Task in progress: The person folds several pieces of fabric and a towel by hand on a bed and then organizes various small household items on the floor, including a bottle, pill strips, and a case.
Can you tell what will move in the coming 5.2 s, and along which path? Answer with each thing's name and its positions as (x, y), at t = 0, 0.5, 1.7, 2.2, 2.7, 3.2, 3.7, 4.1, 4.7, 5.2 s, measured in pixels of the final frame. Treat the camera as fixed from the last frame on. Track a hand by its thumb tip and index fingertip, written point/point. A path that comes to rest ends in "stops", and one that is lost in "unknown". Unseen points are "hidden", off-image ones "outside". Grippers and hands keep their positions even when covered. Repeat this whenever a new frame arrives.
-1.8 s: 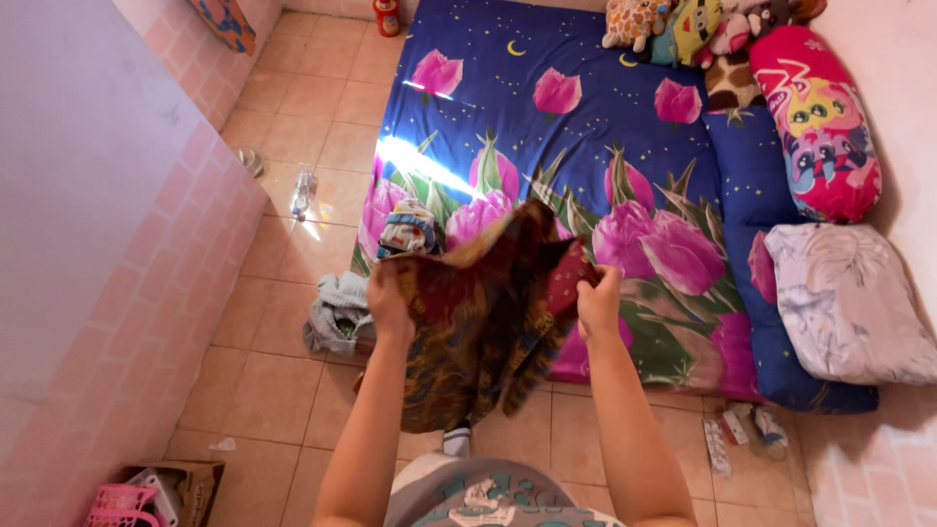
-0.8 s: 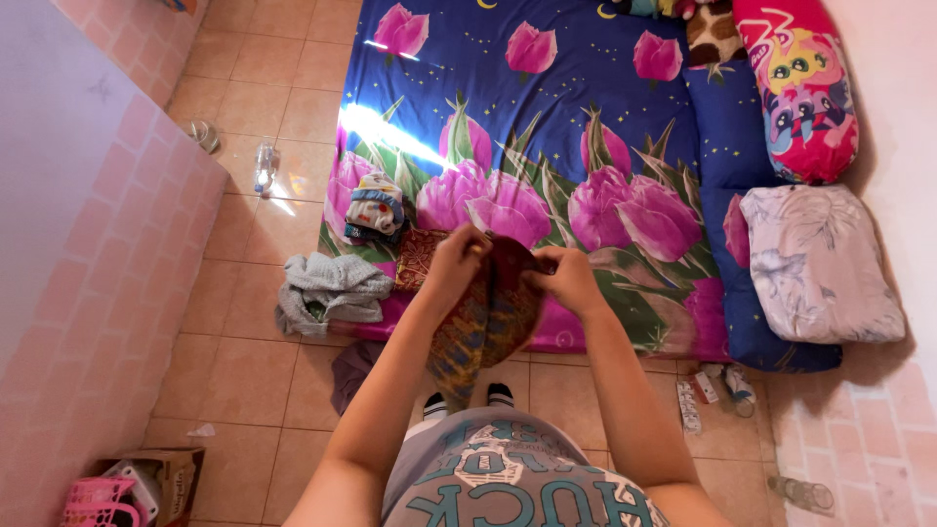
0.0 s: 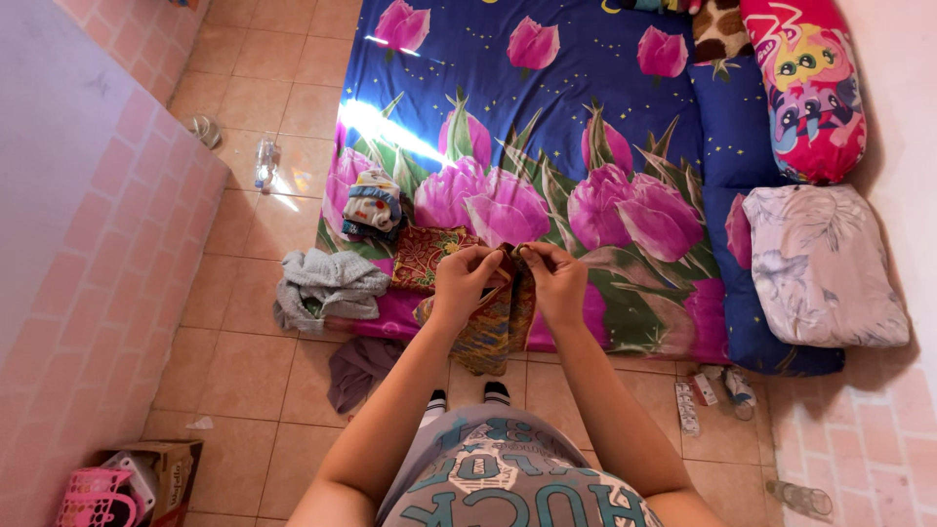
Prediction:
maroon and gold batik cloth with blue flowers: (490, 315) (486, 317) (489, 314) (488, 315) (515, 291) (486, 298) (478, 312) (505, 280) (497, 306) (496, 277)
left hand: (499, 253)/(503, 257) (484, 247)/(508, 254) (511, 276)/(511, 248) (514, 278)/(505, 264) (475, 284)/(459, 266) (487, 257)/(486, 251) (489, 266)/(484, 253) (437, 251)/(423, 238) (507, 277)/(488, 208) (451, 228)/(447, 214)
right hand: (521, 252)/(522, 248) (511, 255)/(512, 248) (550, 229)/(547, 230) (539, 233)/(535, 235) (646, 214)/(642, 214) (510, 275)/(523, 239) (510, 255)/(505, 247) (593, 217)/(592, 214) (531, 246)/(528, 253) (570, 244)/(585, 213)

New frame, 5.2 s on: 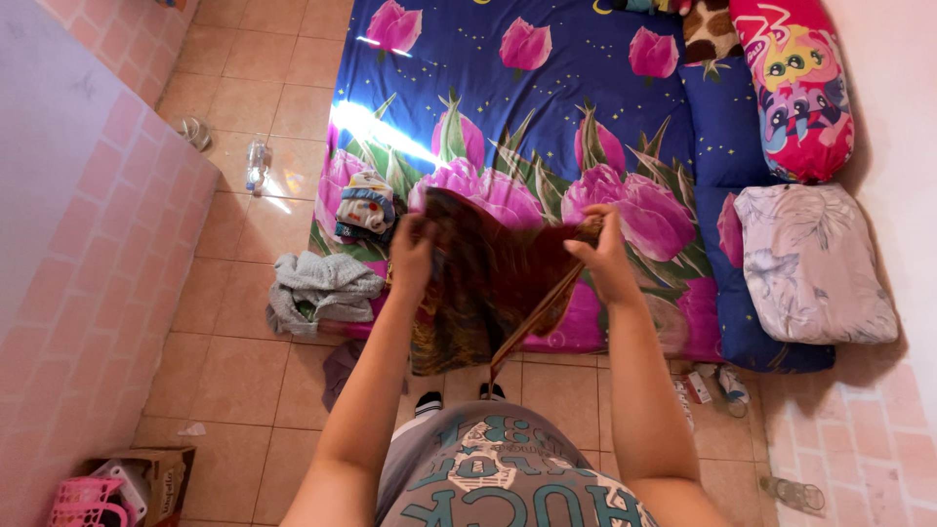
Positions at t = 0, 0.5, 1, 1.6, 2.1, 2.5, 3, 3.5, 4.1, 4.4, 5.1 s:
maroon and gold batik cloth with blue flowers: (490, 281) (475, 242) (472, 281) (472, 295) (492, 291) (506, 286) (510, 283) (512, 275) (512, 258) (503, 247) (475, 252)
left hand: (444, 231)/(441, 218) (472, 238)/(471, 243) (492, 243)/(492, 238) (484, 227)/(492, 228) (495, 271)/(476, 231) (433, 256)/(430, 228) (424, 244)/(434, 227) (454, 251)/(444, 232) (460, 249)/(455, 238) (463, 260)/(461, 237) (447, 212)/(458, 203)
right hand: (564, 247)/(578, 215) (507, 255)/(517, 248) (506, 242)/(511, 225) (500, 256)/(500, 223) (534, 229)/(523, 223) (568, 223)/(560, 219) (581, 224)/(573, 220) (592, 224)/(586, 219) (638, 210)/(634, 203) (647, 195)/(642, 186) (538, 262)/(503, 265)

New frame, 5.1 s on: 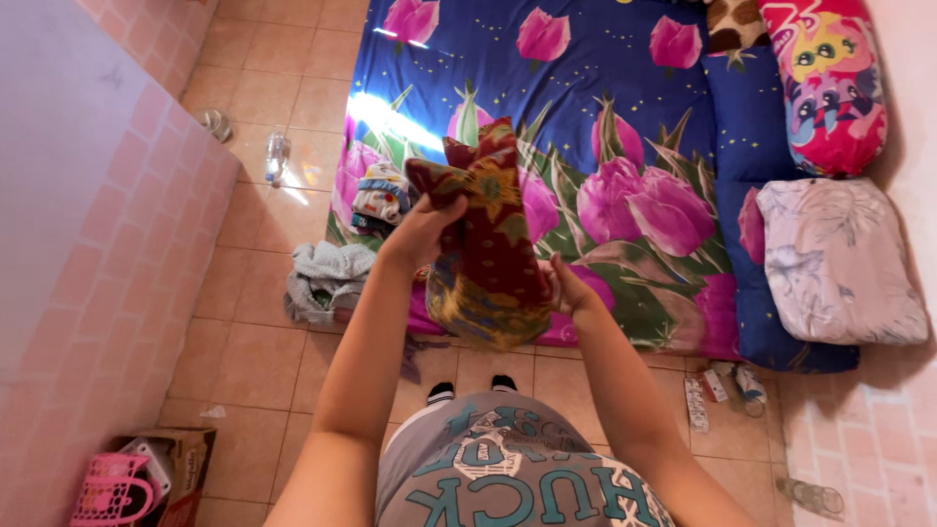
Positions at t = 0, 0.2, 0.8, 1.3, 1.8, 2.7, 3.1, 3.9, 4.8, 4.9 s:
maroon and gold batik cloth with blue flowers: (490, 242) (476, 245) (506, 270) (506, 270) (481, 283) (491, 278) (500, 262) (499, 250) (476, 316) (477, 297)
left hand: (464, 200)/(475, 192) (419, 191)/(426, 180) (416, 244)/(431, 229) (493, 222)/(499, 218) (467, 250)/(460, 238) (439, 242)/(433, 222) (439, 226)/(430, 210) (451, 229)/(455, 221) (427, 257)/(406, 230) (419, 247)/(412, 231)
right hand: (553, 253)/(518, 256) (532, 275)/(515, 241) (572, 207)/(590, 197) (554, 237)/(591, 201) (531, 255)/(542, 224) (558, 240)/(556, 226) (577, 250)/(567, 232) (564, 262)/(565, 241) (535, 281)/(565, 238) (537, 269)/(574, 229)

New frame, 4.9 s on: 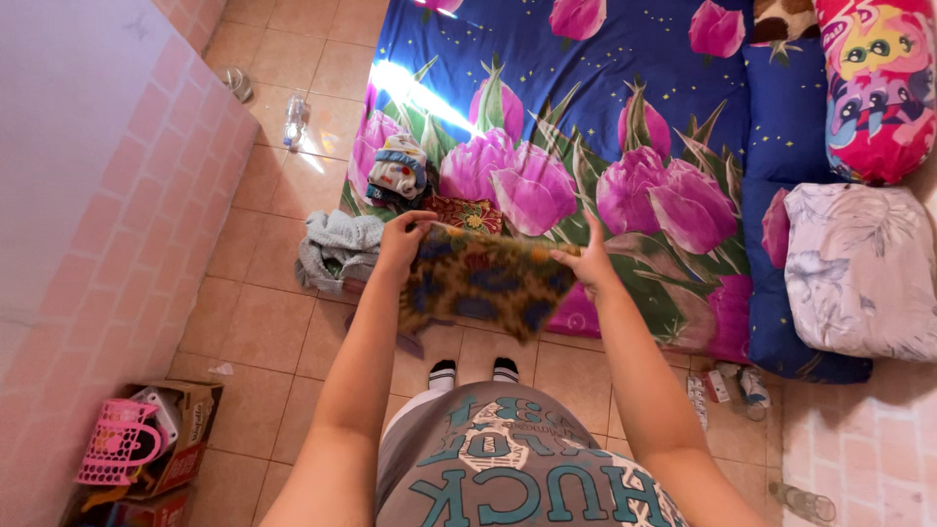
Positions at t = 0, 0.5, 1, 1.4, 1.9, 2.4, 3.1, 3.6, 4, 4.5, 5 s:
maroon and gold batik cloth with blue flowers: (488, 278) (479, 264) (504, 272) (500, 241) (498, 246) (490, 239) (455, 292) (464, 214) (467, 213) (465, 224) (465, 234)
left hand: (433, 222)/(427, 206) (420, 243)/(410, 223) (493, 256)/(484, 245) (473, 204)/(480, 209) (440, 211)/(451, 218) (462, 250)/(425, 174) (420, 285)/(429, 273) (432, 215)/(442, 212) (432, 229)/(444, 210) (455, 216)/(458, 205) (455, 232)/(437, 212)
right hand: (551, 253)/(592, 216) (564, 243)/(550, 230) (537, 212)/(538, 194) (545, 235)/(568, 219) (554, 236)/(549, 218) (529, 263)/(536, 216) (495, 291)/(469, 266) (499, 237)/(483, 221) (491, 235)/(476, 218) (474, 229)/(477, 211) (471, 237)/(500, 220)

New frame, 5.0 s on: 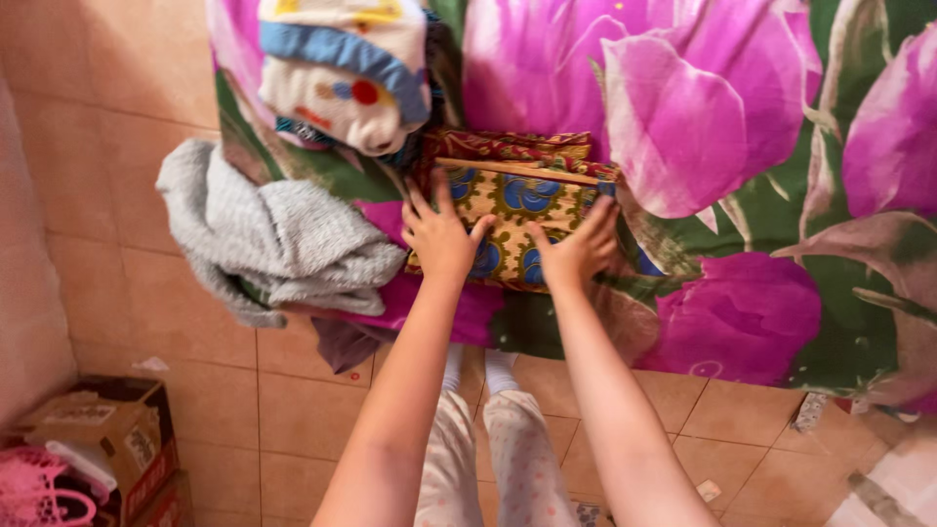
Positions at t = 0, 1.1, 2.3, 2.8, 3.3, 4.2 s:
maroon and gold batik cloth with blue flowers: (512, 222) (391, 271) (284, 302) stops
folded red batik cloth: (505, 148) (422, 210) hidden hidden hidden hidden
gray towel: (271, 237) (243, 307) (240, 382) outside hidden outside
left hand: (492, 225)/(449, 173) (304, 370)/(291, 352) (280, 427)/(246, 396) outside unknown
right hand: (526, 225)/(597, 193) (437, 314)/(447, 284) (353, 423)/(337, 360) outside outside unknown

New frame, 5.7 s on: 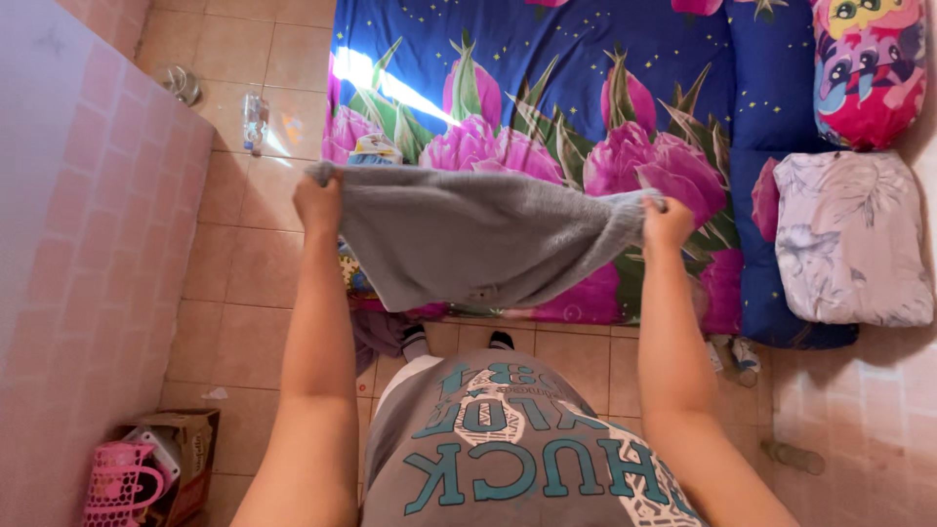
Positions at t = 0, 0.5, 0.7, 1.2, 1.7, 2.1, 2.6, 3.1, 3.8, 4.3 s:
gray towel: (483, 237) (490, 232) (489, 220) (494, 203) (486, 229) (491, 247) (506, 218) (502, 201) (511, 171) (493, 205)
left hand: (341, 168)/(331, 169) (301, 186)/(314, 179) (279, 189)/(281, 171) (405, 154)/(423, 140) (477, 164)/(501, 130) (493, 229)/(483, 196) (416, 203)/(417, 203) (394, 161)/(395, 140) (421, 222)/(419, 188) (411, 202)/(420, 192)
right hand: (644, 200)/(652, 202) (668, 227)/(657, 206) (698, 220)/(694, 206) (609, 176)/(589, 150) (513, 181)/(507, 138) (518, 180)/(515, 160) (608, 179)/(623, 169) (609, 219)/(616, 201) (597, 205)/(609, 180) (575, 212)/(567, 189)

